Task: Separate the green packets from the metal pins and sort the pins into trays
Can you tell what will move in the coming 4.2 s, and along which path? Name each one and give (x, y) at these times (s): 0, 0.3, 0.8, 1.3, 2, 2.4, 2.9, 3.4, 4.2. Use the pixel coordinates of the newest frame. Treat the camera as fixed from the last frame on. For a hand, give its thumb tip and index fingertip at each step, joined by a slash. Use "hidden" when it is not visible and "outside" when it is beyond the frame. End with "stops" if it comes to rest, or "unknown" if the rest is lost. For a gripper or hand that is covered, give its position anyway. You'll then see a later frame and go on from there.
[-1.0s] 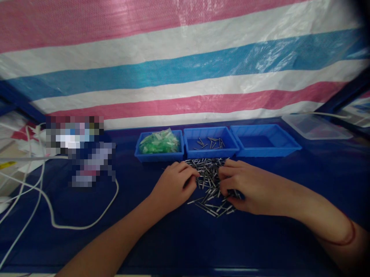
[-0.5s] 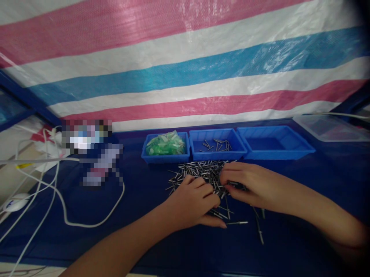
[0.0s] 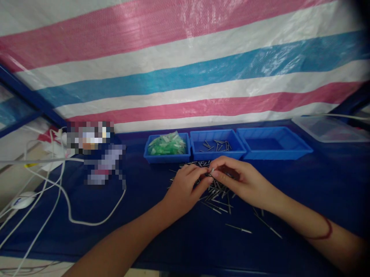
pile of metal pins: (213, 190) (213, 190) (213, 190) (213, 190) (213, 180) (213, 179) (211, 175) (221, 172) (208, 176)
metal pin: (210, 172) (210, 171) (209, 171) (217, 142) hidden hidden hidden hidden hidden
left hand: (212, 180)/(212, 175) (212, 178)/(212, 180) (209, 176)/(206, 176) (218, 192)/(217, 180) (209, 203)/(193, 169) (207, 193)/(201, 168) (194, 173)/(192, 156) (187, 165)/(191, 156) (243, 265)/(235, 256)
right hand: (214, 173)/(210, 172) (213, 173)/(211, 171) (217, 174)/(209, 173) (226, 143)/(224, 137) (226, 214)/(234, 172) (216, 195)/(212, 173) (206, 192)/(204, 189) (199, 197)/(200, 196) (200, 203)/(195, 198)

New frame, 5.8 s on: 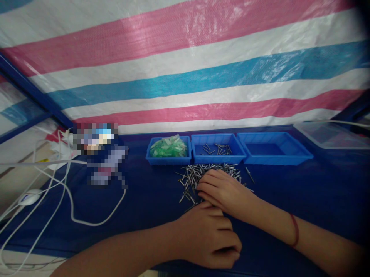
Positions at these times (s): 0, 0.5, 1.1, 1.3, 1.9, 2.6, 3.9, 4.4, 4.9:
metal pin: hidden hidden (212, 174) (208, 178) (208, 182) (211, 183) hidden hidden hidden
left hand: (239, 259)/(236, 253) (240, 257)/(236, 254) (218, 209)/(217, 205) (213, 195)/(208, 182) (206, 185)/(206, 184) (206, 185)/(210, 184) (204, 182)/(206, 181) (209, 184)/(211, 180) (211, 188)/(207, 187)
right hand: (200, 193)/(199, 193) (199, 191)/(200, 193) (216, 176)/(213, 178) (214, 181)/(210, 182) (211, 186)/(205, 185) (217, 184)/(219, 187) (213, 185)/(206, 177) (216, 185)/(212, 185) (216, 187)/(210, 186)

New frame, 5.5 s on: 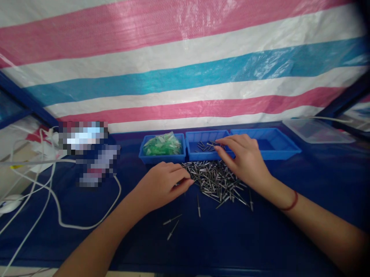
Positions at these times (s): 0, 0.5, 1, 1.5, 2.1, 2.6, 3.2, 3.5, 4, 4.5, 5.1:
pile of metal pins: (213, 181) (207, 174) (207, 173) (210, 188) stops
metal pin: hidden hidden hidden (162, 195) (214, 167) (208, 175) (213, 142) hidden hidden hidden hidden
left hand: (191, 180)/(187, 183) (170, 233)/(165, 224) (185, 197)/(183, 192) (159, 196)/(158, 201) (213, 172)/(212, 174) (212, 179)/(212, 181) (178, 172)/(177, 169) (165, 191)/(163, 187) (184, 187)/(184, 188) (172, 188)/(173, 184) (182, 178)/(182, 181)
right hand: (218, 151)/(216, 146) (201, 223)/(203, 219) (199, 201)/(198, 201) (200, 204)/(196, 203) (217, 171)/(215, 173) (214, 175)/(212, 177) (218, 150)/(216, 147) (215, 156)/(214, 149) (203, 188)/(195, 179) (209, 171)/(209, 172) (207, 178)/(205, 175)

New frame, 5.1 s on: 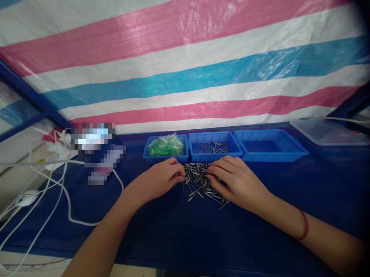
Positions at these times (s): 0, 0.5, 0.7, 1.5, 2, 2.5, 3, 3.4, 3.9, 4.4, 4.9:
metal pin: hidden (209, 177) (211, 176) (207, 178) (206, 178) (206, 177) (220, 144) hidden hidden hidden hidden
left hand: (184, 178)/(185, 181) (211, 180)/(206, 178) (210, 181)/(211, 183) (211, 186)/(203, 185) (208, 184)/(201, 182) (210, 184)/(204, 183) (202, 178)/(201, 176) (190, 173)/(190, 173) (192, 176)/(192, 175) (202, 183)/(198, 179) (198, 177)/(196, 179)
right hand: (209, 178)/(207, 175) (212, 181)/(208, 181) (213, 180)/(209, 181) (214, 179)/(215, 183) (212, 180)/(213, 183) (213, 180)/(211, 182) (226, 150)/(225, 146) (218, 167)/(216, 164) (212, 179)/(208, 171) (211, 182)/(204, 176) (210, 184)/(205, 181)

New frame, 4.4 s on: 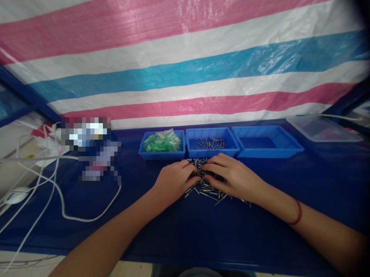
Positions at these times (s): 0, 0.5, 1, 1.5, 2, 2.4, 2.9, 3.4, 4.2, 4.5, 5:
metal pin: hidden hidden (187, 165) (206, 171) (204, 167) (218, 135) hidden hidden hidden hidden hidden
metal pin: hidden hidden hidden hidden hidden hidden hidden hidden (205, 170) (205, 173) (212, 141)
left hand: (199, 178)/(195, 175) (195, 173)/(192, 175) (191, 166)/(193, 166) (206, 176)/(203, 175) (205, 172)/(204, 171) (190, 167)/(193, 166) (192, 178)/(189, 177) (190, 176)/(188, 176) (203, 175)/(206, 175) (207, 177)/(206, 179) (188, 161)/(190, 153)
right hand: (208, 178)/(201, 172) (206, 180)/(201, 177) (207, 175)/(202, 167) (210, 171)/(207, 171) (211, 170)/(205, 167) (223, 141)/(222, 139) (215, 162)/(211, 159) (210, 169)/(206, 169) (210, 172)/(207, 170) (210, 173)/(208, 173) (219, 148)/(215, 145)

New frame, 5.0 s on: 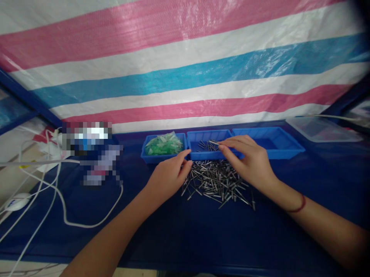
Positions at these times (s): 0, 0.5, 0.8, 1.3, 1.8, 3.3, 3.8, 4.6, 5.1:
metal pin: hidden hidden hidden hidden hidden hidden hidden (200, 171) (208, 173)
left hand: (191, 164)/(193, 155) (194, 179)/(191, 179) (194, 178)/(191, 178) (192, 174)/(192, 174) (207, 173)/(205, 173) (205, 185)/(201, 180) (200, 176)/(200, 176) (199, 174)/(197, 173) (208, 179)/(207, 178)
right hand: (222, 150)/(217, 147) (218, 162)/(212, 150) (215, 168)/(209, 159) (207, 178)/(202, 170) (209, 175)/(206, 176) (215, 169)/(210, 163) (216, 171)/(210, 170) (210, 179)/(206, 174) (214, 176)/(211, 176)

